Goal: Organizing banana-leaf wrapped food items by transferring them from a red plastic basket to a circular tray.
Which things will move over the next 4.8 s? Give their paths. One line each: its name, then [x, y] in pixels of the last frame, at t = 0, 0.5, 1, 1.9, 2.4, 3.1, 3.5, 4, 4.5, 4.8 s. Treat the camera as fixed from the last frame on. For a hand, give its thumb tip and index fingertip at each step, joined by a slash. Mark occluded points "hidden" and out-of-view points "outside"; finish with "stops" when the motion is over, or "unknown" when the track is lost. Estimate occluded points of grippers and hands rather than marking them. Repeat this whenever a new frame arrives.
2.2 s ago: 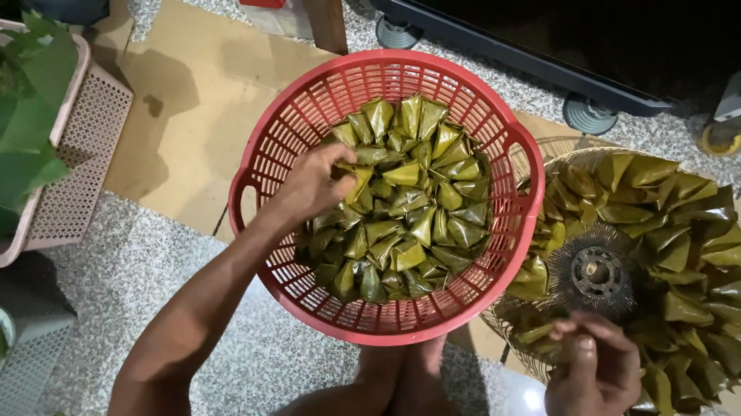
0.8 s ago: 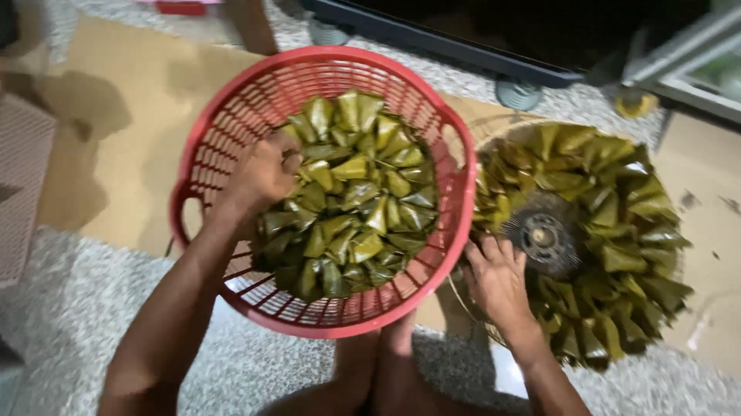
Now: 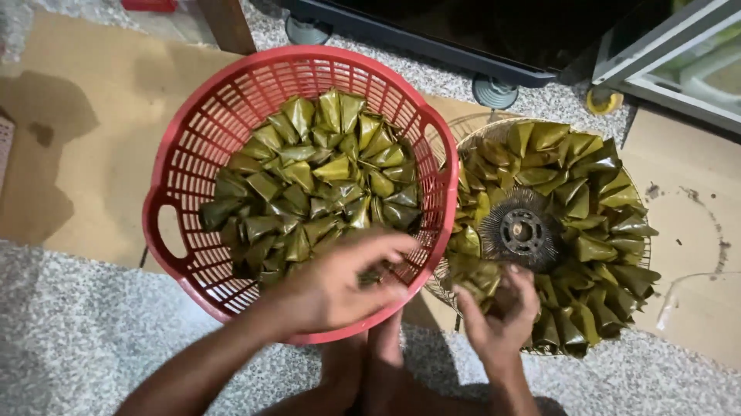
banana-leaf wrapped dumpling: [472, 275] [442, 297] [430, 308] [303, 201] [305, 155] [307, 119] [311, 117] [300, 132] stops
left hand: [397, 295]/[417, 245] [421, 312]/[429, 290] [413, 320]/[412, 299] [311, 206]/[307, 198] [284, 151]/[289, 136] [289, 155]/[310, 136] [302, 154]/[317, 138] [318, 156]/[319, 144] [297, 171]/[298, 159] [369, 249]/[377, 221]
right hand: [456, 289]/[511, 264] [413, 309]/[445, 270] [413, 323]/[429, 284] [438, 334]/[468, 288] [481, 328]/[496, 307] [472, 322]/[486, 301] [490, 303]/[501, 286] [456, 243]/[463, 220] [447, 252]/[454, 232] [465, 267]/[502, 243]

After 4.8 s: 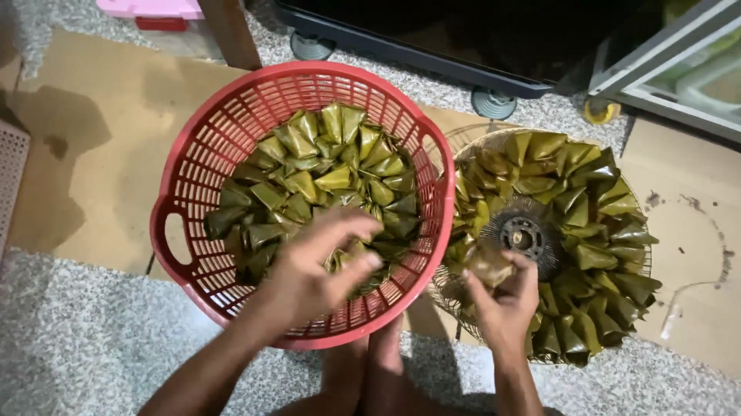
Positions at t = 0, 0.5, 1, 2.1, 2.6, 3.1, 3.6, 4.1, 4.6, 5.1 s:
brownish banana-leaf wrapped dumpling: [489, 266] [440, 306] [419, 310] [293, 214] [273, 158] [280, 151] [287, 144] [283, 142] [283, 142] [289, 142]
left hand: [369, 259]/[376, 232] [427, 332]/[441, 288] [398, 316]/[414, 301] [294, 224]/[290, 214] [268, 156]/[266, 149] [284, 141]/[281, 129] [281, 151]/[285, 129] [288, 155]/[285, 127] [289, 157]/[276, 126] [293, 147]/[290, 127]
right hand: [465, 277]/[502, 253] [424, 324]/[456, 280] [411, 335]/[440, 290] [500, 316]/[506, 292] [514, 322]/[518, 309] [497, 327]/[505, 312] [492, 326]/[499, 312] [491, 327]/[499, 311] [484, 325]/[491, 312] [477, 325]/[484, 313]

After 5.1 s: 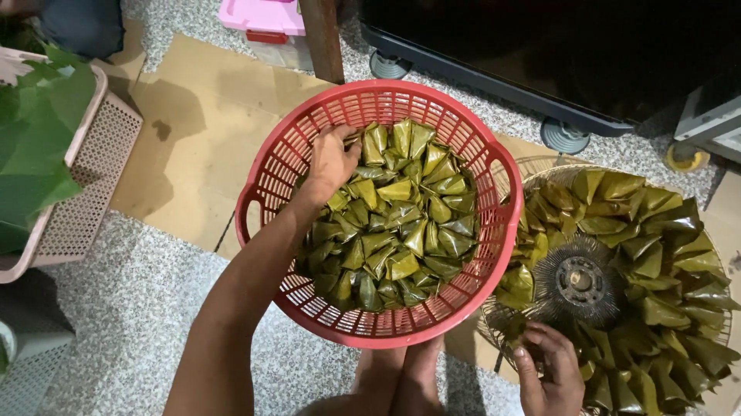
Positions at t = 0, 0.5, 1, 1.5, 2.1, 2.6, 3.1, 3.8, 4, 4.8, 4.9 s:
brownish banana-leaf wrapped dumpling: [351, 142] [338, 179] hidden hidden hidden [351, 201] stops
banana-leaf wrapped dumpling: [515, 287] [515, 287] [515, 287] [515, 287] [515, 287] [518, 279] [537, 312] [415, 266] [383, 191] [330, 154] [327, 156]
left hand: [353, 148]/[353, 129] [342, 176]/[350, 182] [349, 193]/[350, 199] [348, 202]/[360, 175] [392, 212]/[389, 184] [429, 265]/[432, 239] [427, 290]/[435, 264] [382, 279]/[386, 242] [261, 176]/[237, 155] [243, 173]/[228, 160] [243, 172]/[229, 160]
right hand: [516, 353]/[526, 342] [512, 352]/[523, 340] [510, 351]/[522, 338] [509, 351]/[520, 337] [560, 319]/[572, 308] [513, 293]/[535, 277] [524, 325]/[571, 318] [428, 284]/[435, 248] [389, 209]/[397, 173] [336, 165]/[332, 145] [336, 167]/[330, 147]

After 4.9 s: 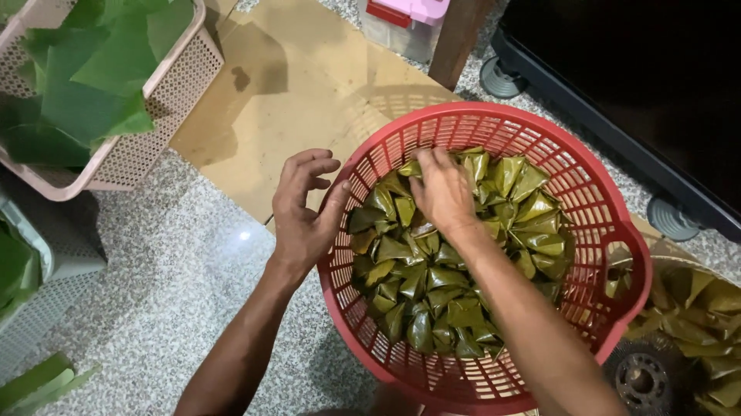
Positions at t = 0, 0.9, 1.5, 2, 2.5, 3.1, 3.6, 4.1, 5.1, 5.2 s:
banana-leaf wrapped dumpling: [411, 169] [387, 176] [395, 188] [407, 183] stops
banana-leaf wrapped dumpling: hidden hidden hidden hidden [578, 379] [634, 404] [515, 353] [505, 330] [469, 232] [469, 197]
left hand: [347, 178]/[337, 161] [351, 182]/[344, 169] [354, 185]/[346, 171] [364, 203]/[359, 183] [420, 231]/[420, 220] [497, 343]/[511, 308] [509, 357]/[507, 340] [496, 352]/[488, 331] [419, 233]/[434, 210] [405, 211]/[424, 200]
right hand: [415, 182]/[417, 160] [394, 191]/[393, 178] [405, 204]/[398, 184] [596, 287]/[618, 246] [576, 396]/[586, 376] outside/[657, 412] [517, 382]/[533, 347] [487, 337]/[515, 327] [482, 242]/[486, 214] [466, 210]/[476, 184]

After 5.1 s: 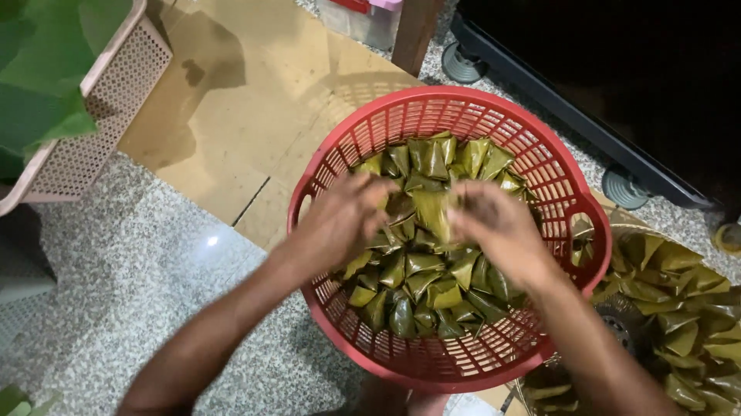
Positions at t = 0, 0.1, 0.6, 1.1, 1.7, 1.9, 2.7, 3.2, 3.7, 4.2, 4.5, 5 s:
banana-leaf wrapped dumpling: [432, 213] [429, 179] [386, 155] [384, 152] [395, 161] stops
banana-leaf wrapped dumpling: hidden hidden hidden hidden hidden hidden [561, 385] [603, 392] [555, 411] [525, 383] [512, 340] [460, 276]
left hand: [384, 218]/[396, 193] [370, 198]/[387, 186] [358, 192]/[366, 174] [363, 195]/[367, 177] [359, 205]/[366, 183] [394, 221]/[406, 191] [516, 345]/[530, 314] [540, 399]/[558, 356] outside/[547, 395] [515, 399]/[509, 377] [497, 362]/[481, 344] [445, 292]/[435, 288]
right hand: [444, 221]/[446, 194] [427, 191]/[435, 165] [385, 163]/[384, 148] [382, 157]/[390, 145] [508, 212]/[511, 196] [641, 303]/[644, 285] [554, 383]/[547, 362] [619, 395]/[613, 366] [553, 408]/[539, 382] [517, 411]/[525, 360] [508, 368]/[532, 326] [464, 292]/[471, 262]

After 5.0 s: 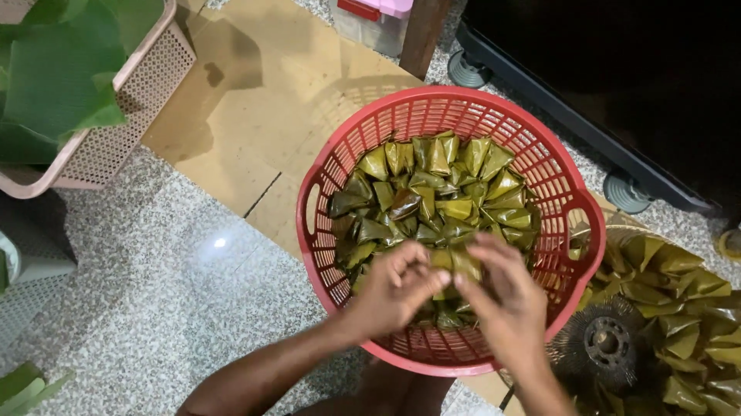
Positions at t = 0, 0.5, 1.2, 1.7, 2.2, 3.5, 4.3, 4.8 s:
banana-leaf wrapped dumpling: [457, 263] [392, 188] [376, 188] [379, 189] [383, 191] [383, 191] [383, 191] hidden
banana-leaf wrapped dumpling: hidden hidden hidden hidden hidden [588, 404] [527, 364] [438, 226]
left hand: [442, 280]/[433, 275] [347, 180]/[339, 172] [354, 182]/[347, 175] [358, 186]/[352, 179] [363, 189]/[359, 180] [467, 299]/[476, 275] [510, 386]/[510, 364] [443, 236]/[428, 236]
right hand: [461, 282]/[470, 253] [395, 201]/[399, 182] [383, 202]/[381, 197] [383, 202]/[375, 194] [452, 234]/[440, 212] [592, 408]/[588, 383] [531, 381]/[527, 343] [523, 390]/[526, 352]

